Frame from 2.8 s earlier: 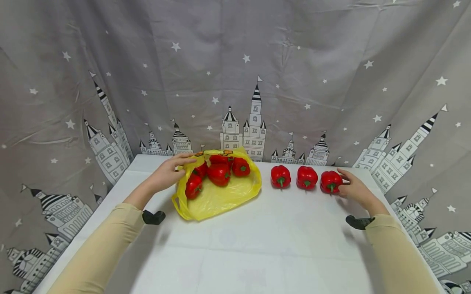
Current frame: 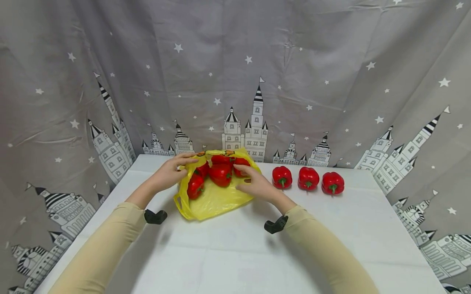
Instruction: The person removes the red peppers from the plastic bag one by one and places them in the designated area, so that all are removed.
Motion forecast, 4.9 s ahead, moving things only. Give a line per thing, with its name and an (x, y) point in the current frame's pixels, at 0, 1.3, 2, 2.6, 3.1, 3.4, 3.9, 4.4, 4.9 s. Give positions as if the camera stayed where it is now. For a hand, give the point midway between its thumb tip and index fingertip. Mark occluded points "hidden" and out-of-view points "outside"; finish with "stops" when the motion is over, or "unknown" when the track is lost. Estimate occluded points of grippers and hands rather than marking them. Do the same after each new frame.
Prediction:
red bell pepper: (221, 175) (220, 176) (217, 176) (216, 178) (217, 186) stops
yellow plastic bag: (219, 190) (218, 192) (217, 193) (218, 192) (217, 199) stops
right hand: (226, 176) (216, 176) (215, 174) (211, 174) (211, 183) stops

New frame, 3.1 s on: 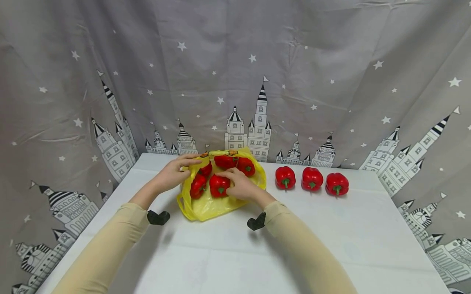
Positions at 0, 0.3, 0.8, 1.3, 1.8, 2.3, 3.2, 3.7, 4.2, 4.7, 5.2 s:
red bell pepper: (219, 185) (220, 186) (221, 186) (221, 187) (221, 187) (226, 186) (242, 184) (274, 179) (301, 178) (335, 178) (366, 180)
yellow plastic bag: (219, 198) (219, 200) (219, 201) (220, 201) (219, 201) (214, 195) (221, 189) stops
right hand: (213, 182) (213, 184) (214, 183) (213, 183) (212, 184) (217, 184) (234, 182) (266, 177) (294, 176) (326, 174) (355, 176)

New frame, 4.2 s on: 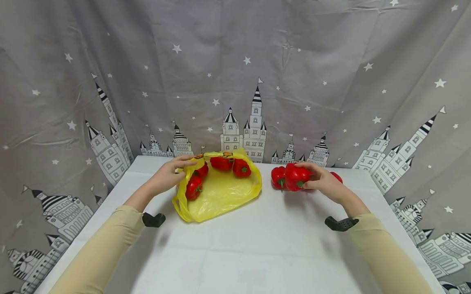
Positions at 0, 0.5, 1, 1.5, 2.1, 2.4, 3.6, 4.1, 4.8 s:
red bell pepper: (297, 177) (329, 176) (359, 178) (361, 188) stops
right hand: (289, 175) (320, 174) (349, 175) (350, 185) (355, 186) (359, 185) (315, 162) (271, 170) (230, 184)

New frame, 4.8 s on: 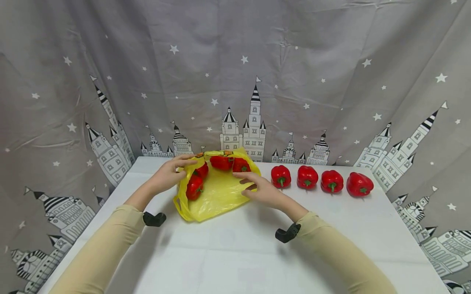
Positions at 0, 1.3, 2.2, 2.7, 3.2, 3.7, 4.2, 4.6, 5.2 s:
red bell pepper: (194, 188) (194, 187) (195, 187) (210, 186) (216, 186) stops
yellow plastic bag: (218, 189) (224, 184) (225, 185) (215, 203) (211, 201) (210, 204) stops
right hand: (229, 183) (187, 182) (187, 183) (205, 184) (210, 184) (210, 189) (211, 187) (208, 184) (205, 186)

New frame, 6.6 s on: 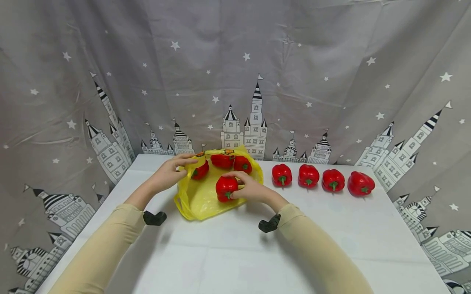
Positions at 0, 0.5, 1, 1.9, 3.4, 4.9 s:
red bell pepper: (227, 189) (241, 190) (264, 196) (282, 205) stops
right hand: (218, 185) (233, 188) (255, 193) (273, 201) (283, 198) (213, 187)

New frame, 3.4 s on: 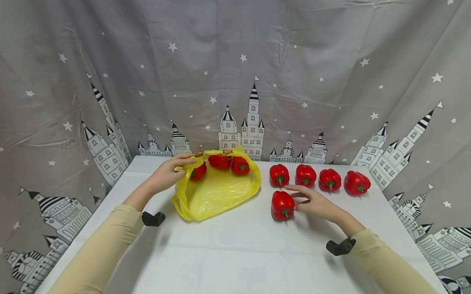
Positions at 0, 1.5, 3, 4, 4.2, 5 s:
left hand: (183, 166) (181, 162) (177, 154) stops
right hand: (280, 197) (211, 187) (193, 166) (188, 165) (189, 165) (192, 166)

